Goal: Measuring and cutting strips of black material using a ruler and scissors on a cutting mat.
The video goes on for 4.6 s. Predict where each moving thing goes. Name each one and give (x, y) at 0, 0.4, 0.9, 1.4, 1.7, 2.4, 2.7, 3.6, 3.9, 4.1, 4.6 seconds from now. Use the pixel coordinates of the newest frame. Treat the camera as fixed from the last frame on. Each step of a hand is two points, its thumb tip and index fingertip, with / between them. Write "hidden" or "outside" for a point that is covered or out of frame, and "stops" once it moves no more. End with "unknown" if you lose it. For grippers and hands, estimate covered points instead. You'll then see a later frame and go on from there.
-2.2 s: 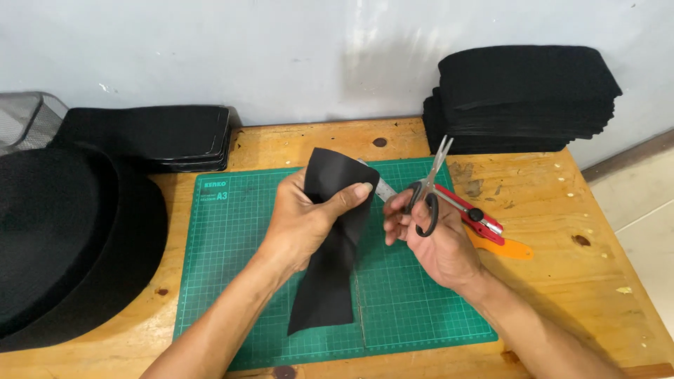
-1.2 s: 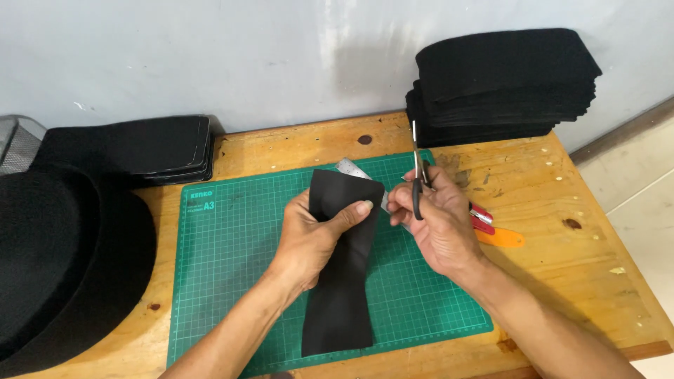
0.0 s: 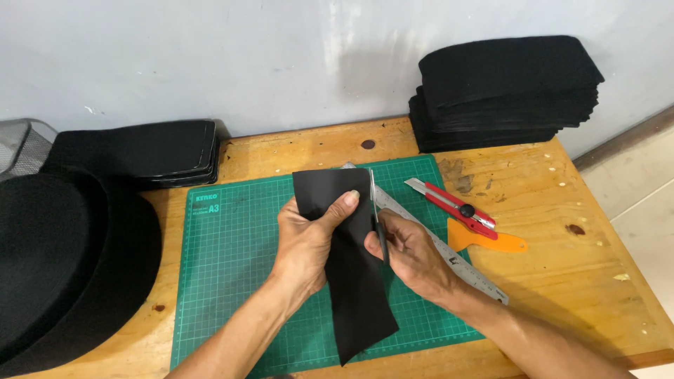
black material strip: (351, 263) (351, 264) (338, 275) (339, 273) (326, 241) (305, 195) (270, 180) (227, 173) (226, 173) (229, 173) (234, 176)
black-handled scissors: (376, 216) (376, 216) (413, 184) (403, 185) (400, 190) (403, 188) (402, 190) (376, 221) (375, 221) (376, 221) (373, 228)
left hand: (360, 188)/(345, 189) (360, 192)/(346, 193) (388, 222)/(371, 206) (353, 244)/(354, 242) (335, 212)/(320, 190) (378, 217)/(363, 193) (364, 197)/(345, 185) (349, 181)/(328, 179) (351, 183)/(331, 185) (350, 185)/(329, 187) (352, 190)/(332, 199)
right hand: (360, 234)/(373, 252) (359, 232)/(375, 257) (393, 205)/(397, 187) (389, 213)/(408, 184) (386, 215)/(402, 191) (385, 211)/(402, 193) (385, 212)/(394, 201) (364, 244)/(384, 257) (361, 246)/(383, 262) (360, 247)/(382, 263) (356, 249)/(375, 265)

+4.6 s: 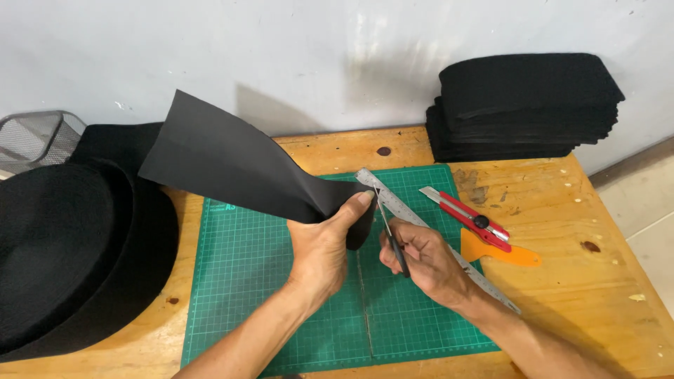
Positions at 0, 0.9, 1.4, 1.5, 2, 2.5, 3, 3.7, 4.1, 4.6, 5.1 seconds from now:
black material strip: (259, 174) (270, 187) (269, 187) (268, 186) (267, 176) (270, 163) (278, 141) (286, 130) (284, 127) (288, 122) (290, 121)
left hand: (372, 193)/(352, 201) (376, 203)/(348, 217) (374, 202)/(351, 212) (374, 202)/(350, 218) (379, 202)/(355, 225) (382, 201)/(369, 214) (381, 198)/(365, 203) (377, 204)/(358, 203) (371, 209)/(355, 204) (372, 206)/(355, 201) (363, 210)/(347, 205)
right hand: (372, 251)/(390, 269) (381, 255)/(376, 261) (379, 255)/(387, 265) (379, 256)/(391, 269) (383, 256)/(397, 267) (380, 254)/(385, 267) (382, 255)/(386, 269) (379, 258)/(385, 269) (376, 261)/(387, 272) (377, 262)/(389, 275) (374, 265)/(390, 279)

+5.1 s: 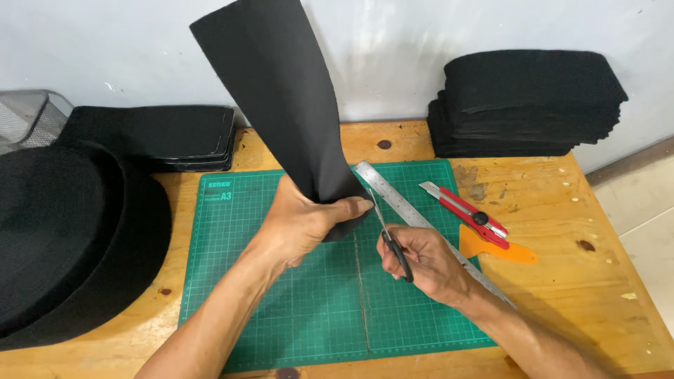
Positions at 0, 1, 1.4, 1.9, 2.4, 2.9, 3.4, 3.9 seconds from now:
black material strip: (293, 109) (294, 105) (290, 104) (290, 101) (285, 109) (288, 162) (292, 176) (312, 197)
black-handled scissors: (386, 234) (383, 237) (382, 238) (382, 236) (390, 226) (441, 196) (441, 188) (385, 221)
left hand: (365, 204)/(349, 199) (358, 212)/(346, 196) (356, 209)/(343, 189) (357, 211)/(343, 189) (355, 200)/(341, 186) (389, 198)/(368, 184) (385, 200)/(359, 182) (292, 138)/(288, 128)
right hand: (375, 260)/(390, 275) (373, 263)/(393, 277) (373, 263)/(390, 276) (370, 261)/(393, 276) (379, 243)/(393, 263) (412, 214)/(426, 190) (411, 205)/(427, 189) (376, 253)/(388, 227)

